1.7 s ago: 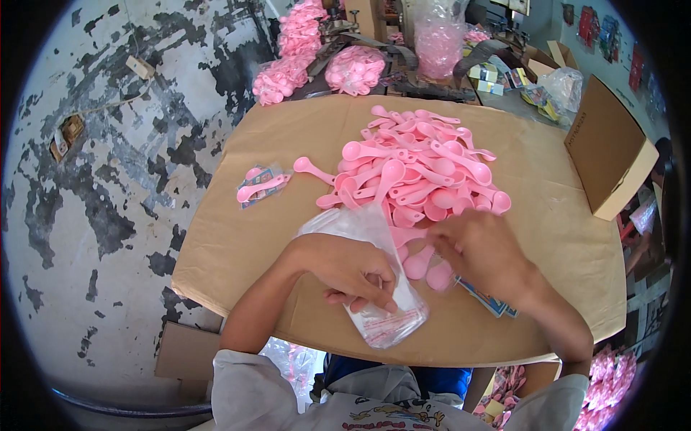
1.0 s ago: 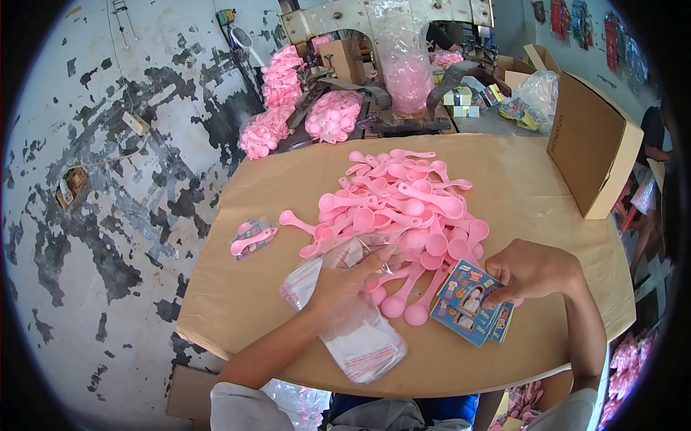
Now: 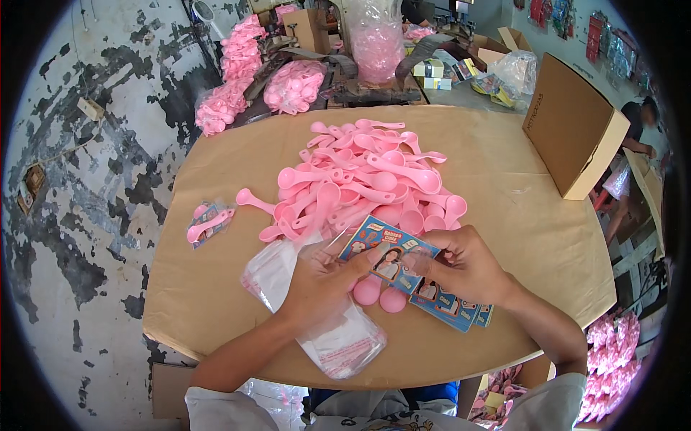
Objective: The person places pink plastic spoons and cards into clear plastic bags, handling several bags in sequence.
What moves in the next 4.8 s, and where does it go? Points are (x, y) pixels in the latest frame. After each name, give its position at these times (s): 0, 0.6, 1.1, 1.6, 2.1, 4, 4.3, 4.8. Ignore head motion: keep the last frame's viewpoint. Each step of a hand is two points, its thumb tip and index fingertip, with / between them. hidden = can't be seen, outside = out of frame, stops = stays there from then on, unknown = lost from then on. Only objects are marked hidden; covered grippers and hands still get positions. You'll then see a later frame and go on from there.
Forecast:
clear plastic bag: (362, 250) (371, 290) (327, 245) (317, 236) (346, 250) (378, 258) (373, 268) (381, 272)
blue printed card with yellow back: (389, 254) (353, 287) (314, 248) (305, 236) (337, 250) (375, 284) (372, 289) (378, 295)
pink plastic spoon: hidden hidden (454, 211) (457, 198) (405, 256) hidden hidden hidden
left hand: (379, 256)/(383, 240) (397, 317)/(395, 242) (357, 281)/(362, 254) (345, 244)/(342, 214) (374, 260)/(377, 240) (393, 266)/(409, 236) (368, 237)/(366, 192) (369, 251)/(371, 193)
right hand: (407, 262)/(397, 253) (410, 279)/(418, 283) (446, 210)/(461, 212) (468, 197)/(460, 197) (412, 273)/(402, 247) (395, 204)/(389, 178) (393, 201)/(390, 182) (401, 202)/(405, 187)

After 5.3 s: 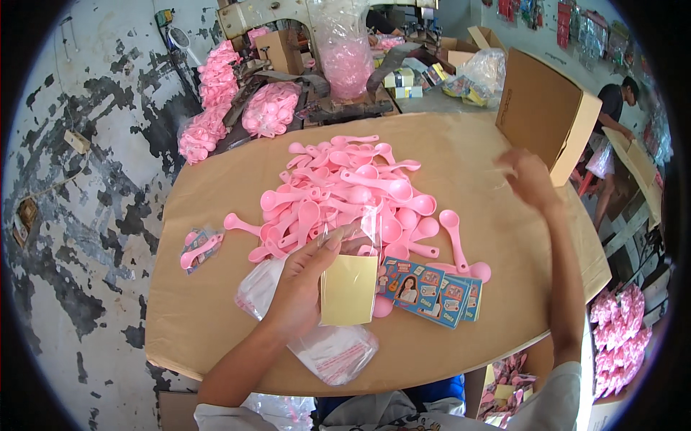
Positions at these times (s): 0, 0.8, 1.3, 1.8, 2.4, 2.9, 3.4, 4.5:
clear plastic bag: (351, 269) (376, 281) (382, 294) (381, 300) (337, 252) (211, 274) stops
blue printed card with yellow back: (349, 289) (373, 302) (382, 298) (381, 303) (338, 255) (211, 276) stops
pink plastic spoon: hidden (382, 265) (388, 261) hidden hidden (210, 270) stops
clear plastic bag: hidden hidden hidden hidden (308, 328) (308, 328) (298, 318) (338, 244)
left hand: (336, 231)/(360, 221) (352, 250)/(373, 240) (365, 264)/(378, 250) (351, 274)/(370, 270) (321, 268)/(293, 231) (275, 425)/(281, 415) outside (334, 235)/(350, 216)
right hand: (509, 143)/(502, 139) (398, 263)/(388, 260) (413, 253)/(398, 244) (424, 272)/(405, 271) (431, 267)/(413, 265) (360, 311)/(363, 296) (335, 310)/(346, 300) (404, 283)/(400, 252)

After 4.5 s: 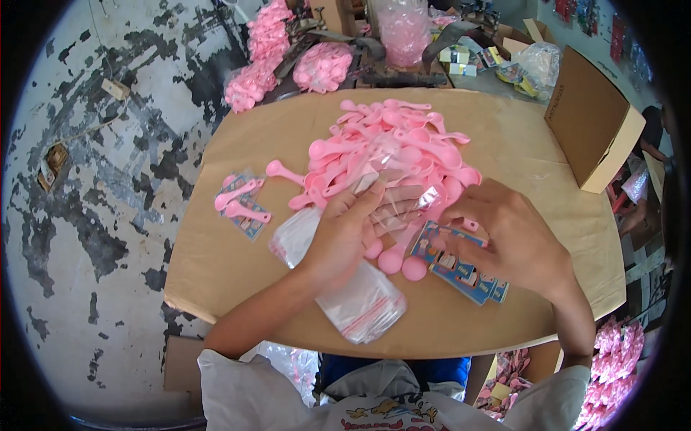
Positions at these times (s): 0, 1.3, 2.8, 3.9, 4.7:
clear plastic bag: (394, 194) (390, 219) (373, 224) (432, 229) (422, 250)
blue printed card with yellow back: (448, 255) (395, 222) (356, 223) (431, 260) (417, 268)
pink plastic spoon: (497, 209) (497, 209) (424, 225) (432, 217) (411, 224)
left hand: (389, 185)/(405, 172) (397, 211)/(405, 180) (392, 245)/(385, 221) (416, 211)/(413, 172) (406, 208)/(422, 193)
right hand: (449, 247)/(450, 214) (423, 240)/(415, 232) (448, 237)/(439, 217) (448, 171)/(446, 143) (530, 154)/(521, 151)

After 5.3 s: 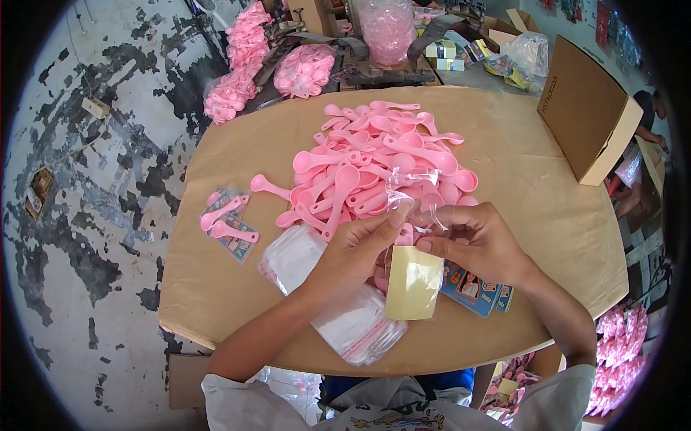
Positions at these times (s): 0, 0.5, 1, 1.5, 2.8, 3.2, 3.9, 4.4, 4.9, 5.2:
clear plastic bag: (415, 253) (412, 258) (408, 271) (400, 280) (215, 246) stops
blue printed card with yellow back: (413, 283) (413, 271) (406, 277) (398, 286) (215, 242) stops
pink plastic spoon: (405, 236) (402, 220) (402, 224) (404, 224) (213, 252) stops
clear plastic bag: hidden hidden hidden (330, 318) (329, 306) (365, 236) (315, 197) (381, 232) (432, 283) (382, 236)
blue printed card with yellow back: (470, 289) (470, 289) (470, 289) (470, 289) (470, 289) (470, 289) (440, 223) (405, 243) (387, 271) (336, 229)
pink plastic spoon: (502, 263) (502, 263) (502, 263) (502, 263) (502, 263) (502, 263) (502, 263) (502, 263) (502, 263) (492, 253)
left hand: (394, 216)/(411, 210) (391, 218)/(402, 199) (377, 213)/(397, 213) (387, 233)/(389, 227) (338, 337)/(349, 318) (410, 241)/(419, 218) (388, 211)/(397, 202) (418, 248)/(422, 224) (425, 296)/(415, 217) (375, 244)/(358, 185)
right hand: (423, 243)/(412, 227) (438, 219)/(424, 203) (455, 230)/(434, 220) (455, 247)/(431, 245) (398, 272)/(397, 264) (440, 274)/(444, 251) (458, 224)/(451, 226) (433, 248)/(423, 238) (446, 263)/(436, 254) (508, 261)/(498, 247)

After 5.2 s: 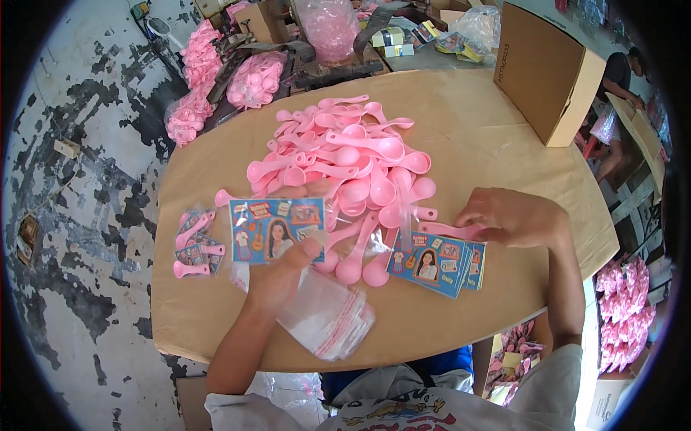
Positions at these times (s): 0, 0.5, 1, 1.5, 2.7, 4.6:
clear plastic bag: (308, 232) (321, 226) (284, 230) (290, 230) (390, 247) (374, 253)
blue printed card with yellow back: (278, 231) (287, 228) (276, 228) (275, 231) (392, 283) (379, 282)
pink plastic spoon: (453, 231) (435, 196) (396, 201) (395, 187) (388, 248) (373, 242)
left hand: (318, 240)/(295, 186) (326, 231)/(310, 193) (318, 218)/(322, 185) (311, 218)/(313, 176) (377, 244)/(385, 208) (345, 209)/(379, 199)
right hand: (476, 236)/(463, 223) (449, 201)/(444, 188) (437, 186)/(423, 173) (438, 166)/(419, 168) (406, 204)/(395, 174) (483, 123)/(478, 120)

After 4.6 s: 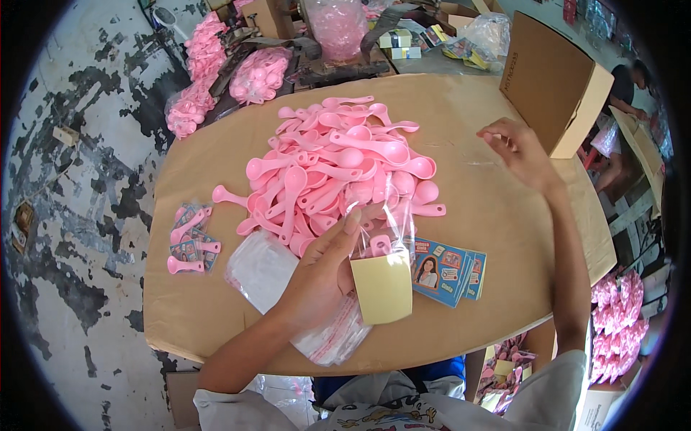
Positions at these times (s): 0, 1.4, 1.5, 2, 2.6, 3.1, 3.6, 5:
clear plastic bag: (382, 259) (371, 274) (373, 276) (368, 282) (375, 279) (293, 213) (180, 279) (173, 280)
blue printed card with yellow back: (382, 288) (370, 283) (372, 285) (369, 292) (374, 288) (300, 225) (180, 281) (173, 282)
pink plastic spoon: (380, 247) (372, 240) (373, 241) (371, 249) (374, 244) (278, 186) (182, 276) (170, 277)
clear plastic bag: hidden hidden hidden hidden hidden (300, 303) (300, 303) (321, 218)
left hand: (352, 212)/(385, 203) (359, 235)/(372, 224) (358, 239)/(372, 227) (342, 252)/(357, 251) (370, 279)/(346, 253) (294, 218)/(267, 148) (193, 282)/(181, 256) (313, 194)/(341, 184)
right hand: (490, 133)/(485, 130) (420, 239)/(396, 233) (421, 241)/(397, 237) (426, 252)/(401, 254) (438, 239)/(416, 241) (464, 167)/(448, 150) (478, 149)/(471, 141) (405, 255)/(405, 235)

